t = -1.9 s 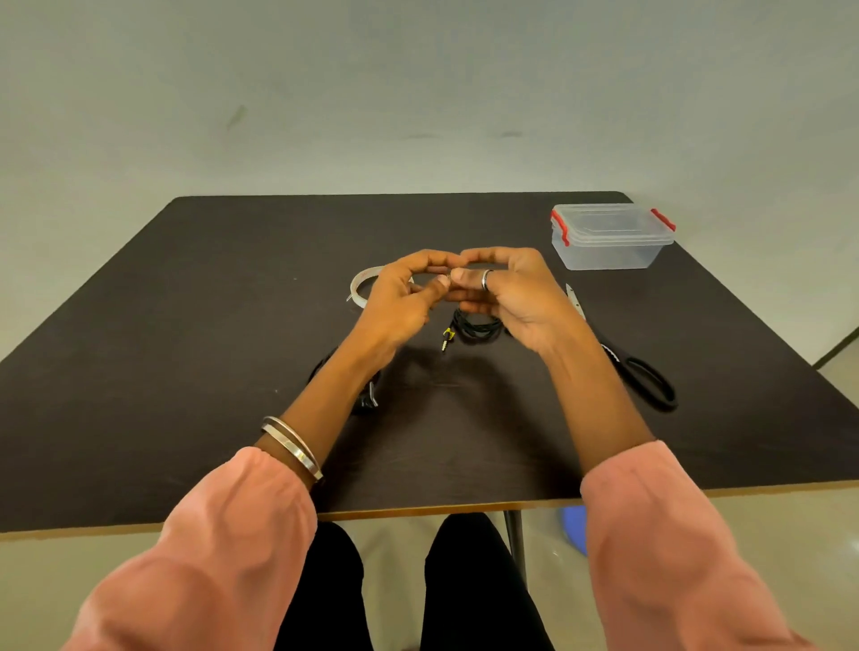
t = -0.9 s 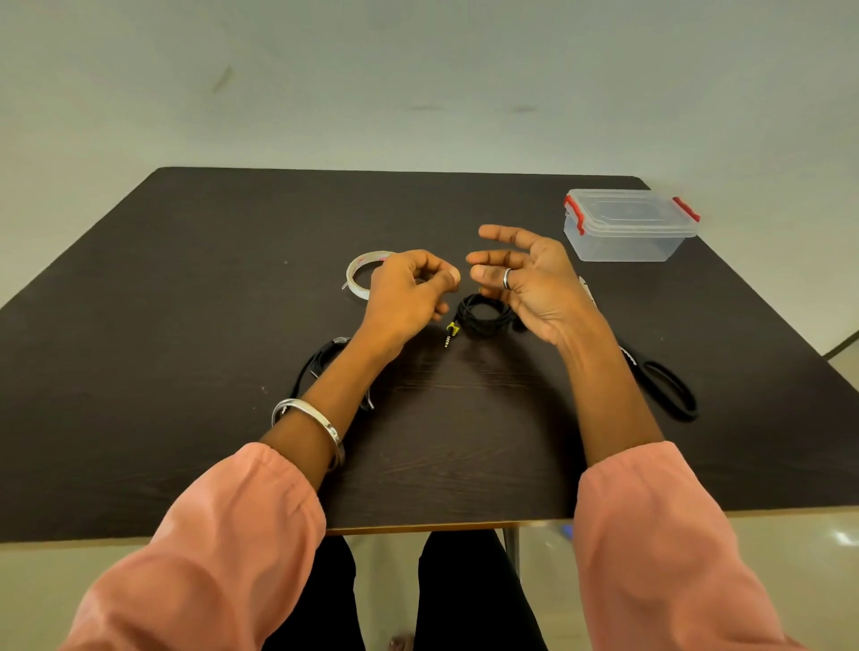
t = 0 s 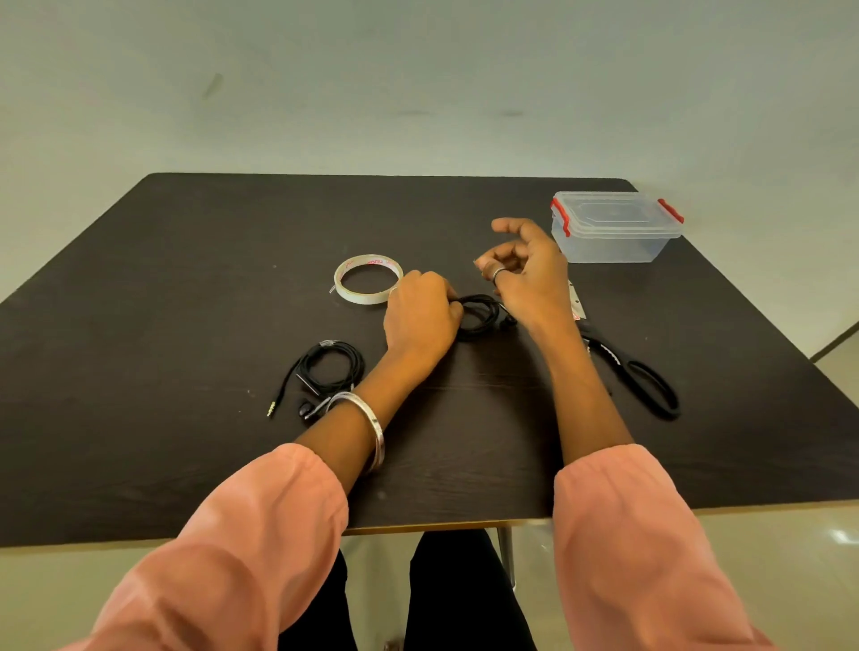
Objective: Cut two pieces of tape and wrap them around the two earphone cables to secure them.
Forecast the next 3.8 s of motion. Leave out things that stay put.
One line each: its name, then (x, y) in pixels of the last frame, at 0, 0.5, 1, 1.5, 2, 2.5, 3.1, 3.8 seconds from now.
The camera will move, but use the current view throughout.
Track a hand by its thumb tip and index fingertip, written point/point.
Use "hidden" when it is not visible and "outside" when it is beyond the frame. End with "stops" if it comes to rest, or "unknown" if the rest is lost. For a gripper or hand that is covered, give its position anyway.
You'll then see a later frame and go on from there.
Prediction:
black earphones with yellow-tagged plug: (479, 315) (461, 310) (447, 301) (444, 302) (453, 306) (457, 306) (460, 303) (449, 304)
small piece of clear tape: (475, 264) (456, 276) (449, 274) (447, 272) (456, 277) (460, 275) (458, 270) (448, 272)
left hand: (455, 300)/(454, 297) (452, 286)/(452, 276) (438, 279)/(438, 271) (439, 274)/(433, 259) (443, 275)/(431, 244) (456, 275)/(460, 252) (451, 274)/(458, 279) (436, 269)/(444, 280)
right hand: (483, 261)/(493, 227) (466, 276)/(464, 226) (448, 291)/(456, 210) (453, 291)/(462, 207) (456, 291)/(468, 206) (464, 283)/(479, 199) (464, 279)/(486, 193) (460, 293)/(447, 215)

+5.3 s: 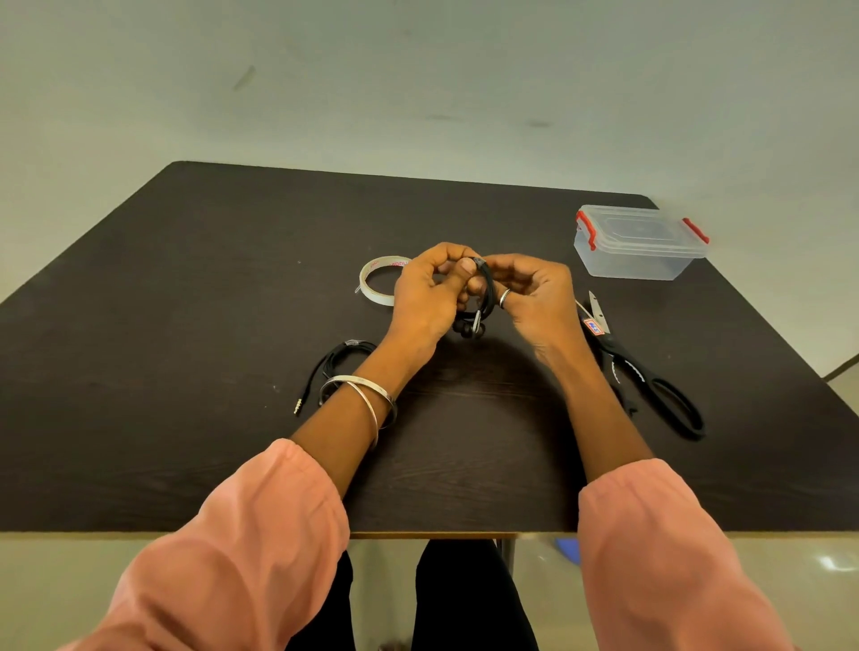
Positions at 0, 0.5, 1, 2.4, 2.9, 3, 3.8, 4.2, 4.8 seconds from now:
black earphones with yellow-tagged plug: (475, 301) (483, 295) (472, 308) (470, 311) (470, 315) (467, 318) (457, 314) (467, 321) (472, 322)
small piece of clear tape: (479, 262) (486, 259) (484, 274) (482, 280) (481, 285) (476, 285) (462, 283) (469, 287) (479, 289)
left hand: (465, 261)/(478, 261) (469, 259)/(479, 255) (473, 267)/(477, 270) (471, 279)/(464, 258) (473, 276)/(455, 260) (467, 274)/(448, 262) (447, 271)/(423, 269) (457, 270)/(433, 265) (468, 294)/(466, 283)
right hand: (476, 286)/(475, 261) (498, 275)/(491, 253) (491, 273)/(491, 252) (492, 267)/(479, 278) (487, 283)/(493, 257) (482, 286)/(489, 254) (505, 257)/(500, 235) (471, 292)/(469, 272) (489, 298)/(489, 302)

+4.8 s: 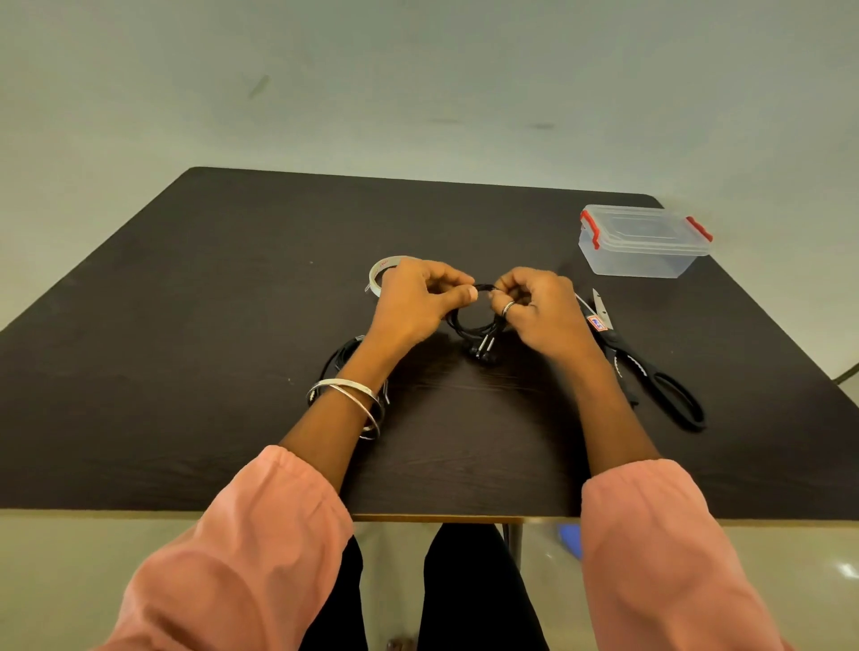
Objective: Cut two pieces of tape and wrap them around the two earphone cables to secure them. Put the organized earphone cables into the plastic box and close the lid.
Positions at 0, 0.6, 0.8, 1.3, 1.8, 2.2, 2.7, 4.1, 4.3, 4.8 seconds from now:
black earphones with yellow-tagged plug: (478, 319) (468, 368) stops
roll of clear tape: (396, 278) (396, 278) (402, 281) (519, 302) (555, 323) stops
clear plastic box with red latches: (643, 251) (643, 251) (643, 251) (643, 251) (643, 251) (641, 250) (522, 227) (388, 283) (387, 276) (382, 278)
clear plastic lid: (646, 228) (646, 228) (646, 228) (646, 228) (646, 228) (644, 225) (524, 198) (384, 254) (398, 206) (490, 251)
left hand: (474, 292)/(472, 282) (436, 314)/(437, 314) (399, 294)/(405, 273) (514, 312)/(519, 306) (596, 241)/(593, 240) (606, 223)/(605, 222) (467, 204)/(461, 204) (360, 309)/(312, 219) (358, 309)/(302, 217) (352, 309)/(318, 228)
right hand: (494, 296)/(494, 300) (473, 329)/(482, 339) (508, 298)/(517, 317) (620, 338)/(633, 340) (686, 265)/(697, 281) (693, 236)/(702, 232) (591, 200)/(592, 205) (411, 288)/(410, 246) (435, 226)/(431, 216) (529, 236)/(522, 252)

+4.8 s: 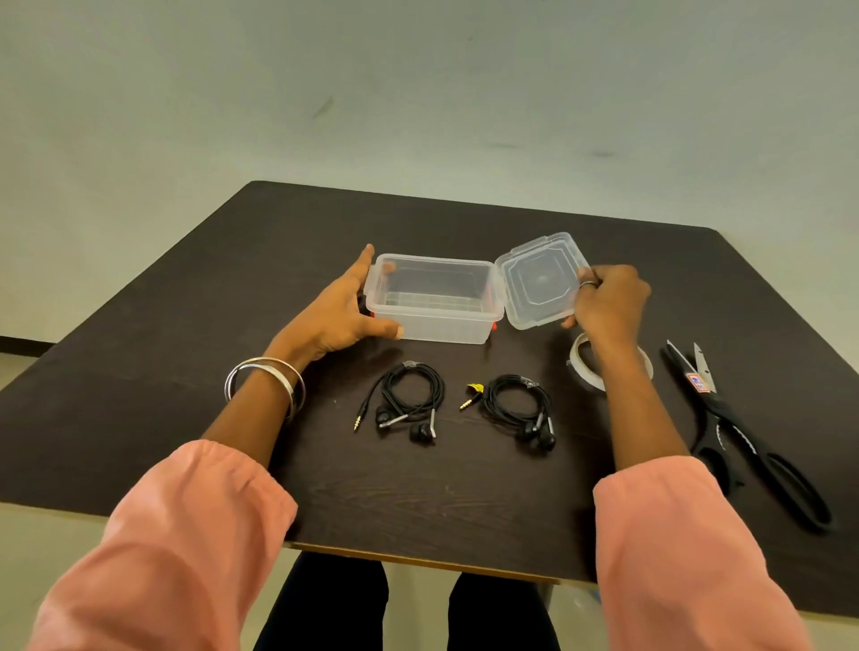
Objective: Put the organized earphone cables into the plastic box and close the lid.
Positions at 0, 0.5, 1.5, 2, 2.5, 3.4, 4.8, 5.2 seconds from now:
black earphones with yellow-tagged plug: (517, 405) (517, 405) (520, 401) (528, 257) (527, 264) (443, 292) (449, 297) (449, 297)
plain black earphones: (408, 397) (408, 397) (409, 391) (412, 235) (422, 298) (407, 300) stops
clear plastic lid: (544, 281) (530, 295) (543, 300) (543, 300) (543, 300) (543, 300) (560, 235) (511, 181)
left hand: (401, 331)/(372, 248) (407, 333)/(365, 233) (410, 354)/(408, 356) (402, 197)/(400, 209) (401, 278)/(376, 262) (380, 257)/(370, 251) (524, 170)/(524, 215) (462, 116)/(458, 174)
right hand: (588, 268)/(578, 283) (584, 273)/(583, 291) (525, 372)/(522, 369) (540, 227)/(539, 212) (540, 234)/(540, 222) (456, 265)/(469, 260) (597, 226)/(591, 219) (533, 195)/(536, 172)

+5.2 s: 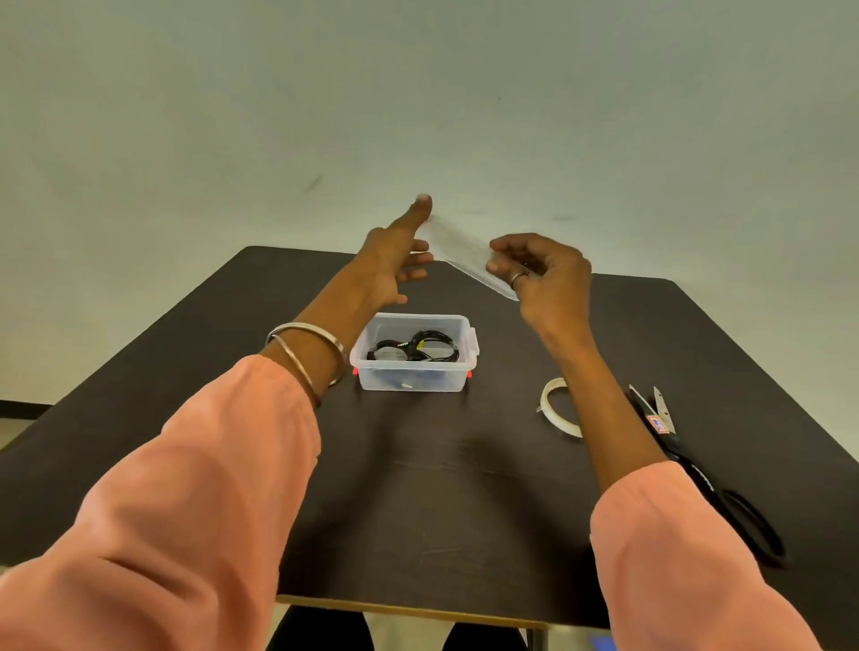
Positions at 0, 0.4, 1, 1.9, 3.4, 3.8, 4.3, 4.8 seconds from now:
roll of clear tape: (570, 407) (570, 407) (570, 407) (570, 407) (570, 407) (570, 407) (584, 410) (687, 415)
black-handled scissors: (686, 466) (686, 466) (686, 466) (686, 466) (686, 466) (686, 466) (682, 466) (791, 461)
clear plastic box with red latches: (413, 356) (413, 356) (413, 356) (415, 360) (667, 328) (667, 336) stops
clear plastic lid: (468, 255) (409, 319) (409, 338) (412, 337) (674, 306) (674, 315) stops
left hand: (429, 199)/(429, 244) (364, 313)/(361, 316) (359, 331)/(359, 338) (357, 324)/(350, 332) (598, 258)/(606, 300) (618, 316)/(615, 302) (594, 431)/(594, 417) (694, 425)/(691, 417)
right hand: (493, 262)/(494, 244) (437, 349)/(418, 337) (446, 346)/(436, 333) (469, 335)/(470, 336) (728, 323)/(730, 316) (734, 338)/(740, 333) (639, 430)/(680, 441) (745, 426)/(773, 433)

